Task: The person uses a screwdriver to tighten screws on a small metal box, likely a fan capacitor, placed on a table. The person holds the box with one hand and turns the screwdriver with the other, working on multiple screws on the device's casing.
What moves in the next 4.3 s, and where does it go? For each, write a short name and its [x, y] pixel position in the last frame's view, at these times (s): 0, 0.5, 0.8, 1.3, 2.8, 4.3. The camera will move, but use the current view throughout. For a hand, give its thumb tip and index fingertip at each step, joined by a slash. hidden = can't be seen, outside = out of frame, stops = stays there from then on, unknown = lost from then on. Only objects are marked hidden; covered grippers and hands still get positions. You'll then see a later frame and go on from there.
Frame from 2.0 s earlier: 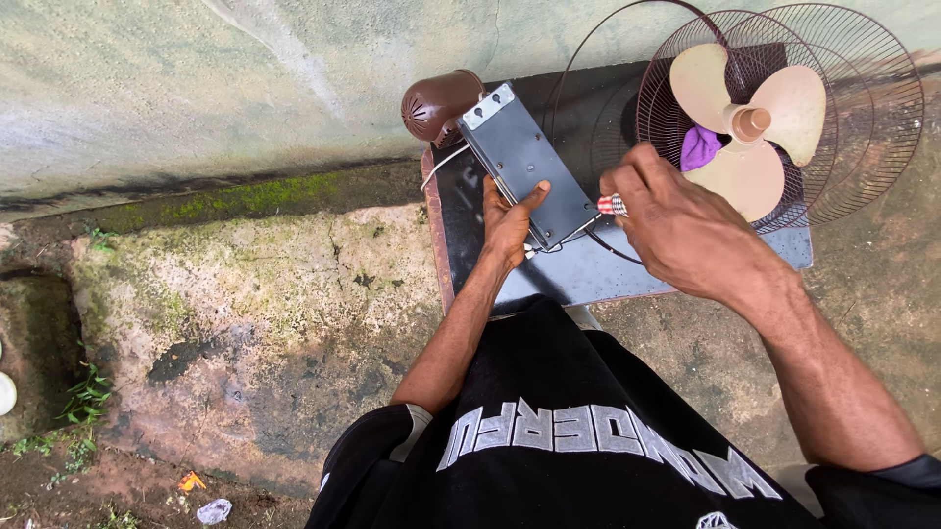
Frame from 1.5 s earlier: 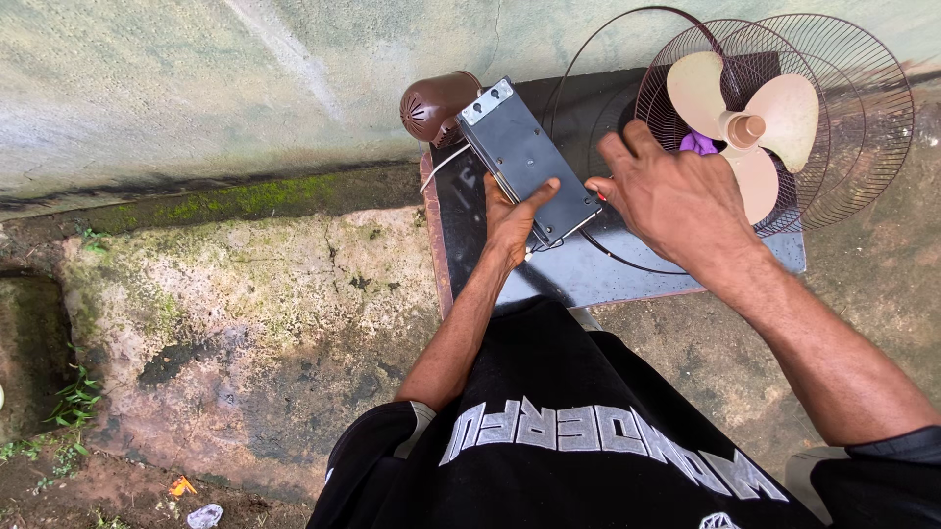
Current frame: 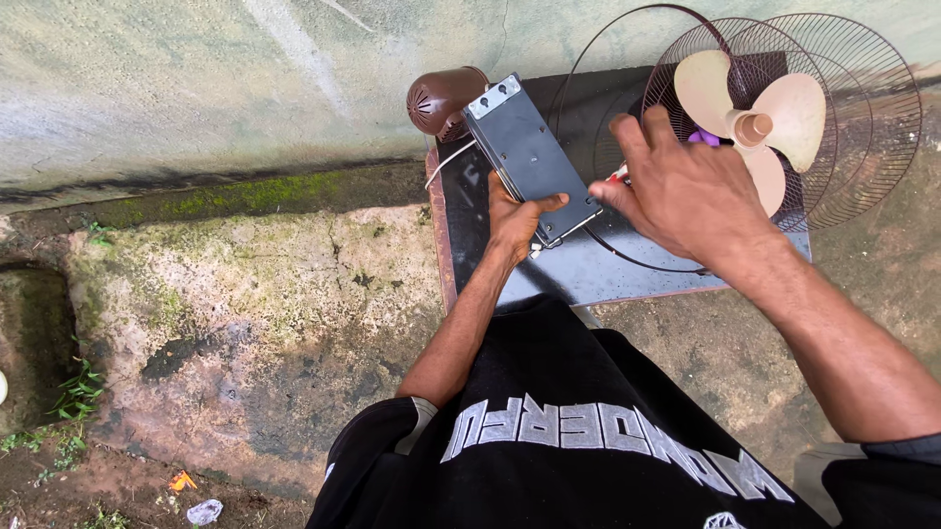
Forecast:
right hand: [606, 196]/[636, 148] [600, 188]/[617, 158] [619, 188]/[612, 156] [599, 186]/[615, 151] [636, 204]/[623, 169] [626, 194]/[652, 161]

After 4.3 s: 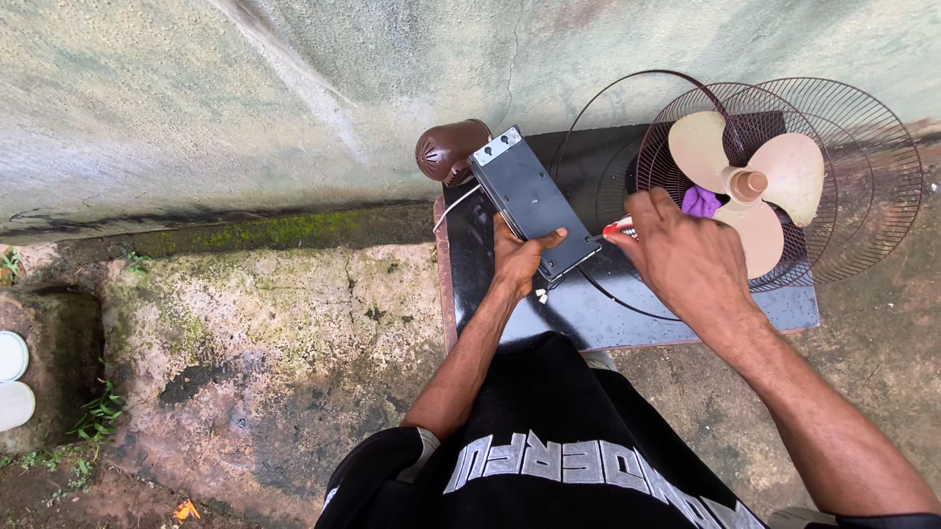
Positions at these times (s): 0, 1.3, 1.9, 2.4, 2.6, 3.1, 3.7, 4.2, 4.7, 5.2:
red and white screwdriver: [619, 228] [616, 244] [621, 234] [605, 234] [607, 236] [592, 256] [584, 260] [583, 262] [576, 267] [573, 261]
right hand: [615, 241]/[639, 211] [615, 252]/[622, 220] [598, 241]/[631, 201] [606, 249]/[606, 221] [607, 249]/[596, 227] [599, 269]/[588, 249] [588, 275]/[575, 255] [587, 276]/[573, 257] [586, 285]/[578, 263] [565, 277]/[579, 236]

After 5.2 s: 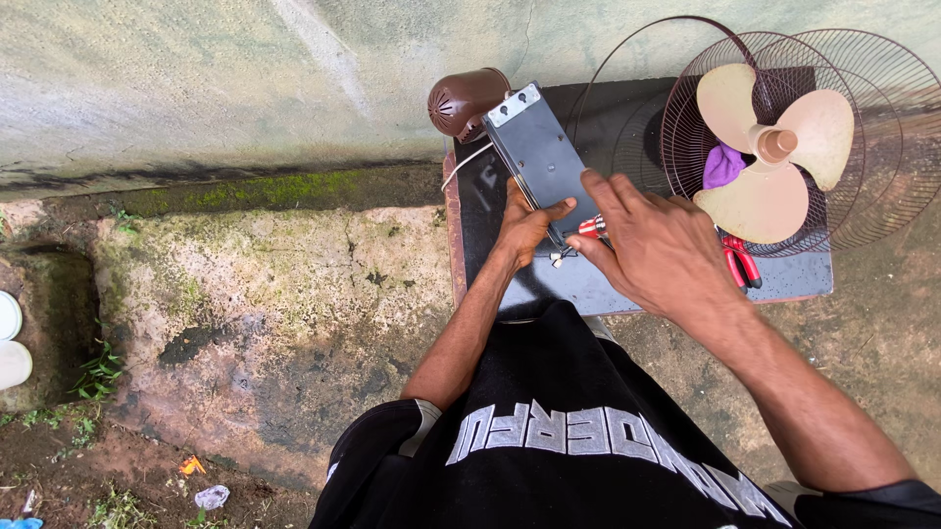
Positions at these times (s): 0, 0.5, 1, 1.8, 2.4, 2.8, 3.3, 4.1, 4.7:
red and white screwdriver: [593, 226] [584, 233] [584, 226] [587, 222] [585, 230] [589, 212] [592, 207] [574, 236] [596, 223]
right hand: [584, 243]/[599, 199] [585, 242]/[582, 208] [583, 236]/[588, 202] [582, 229]/[609, 205] [590, 242]/[597, 201] [570, 219]/[597, 190] [572, 218]/[607, 188] [561, 246]/[565, 216] [551, 219]/[587, 206]

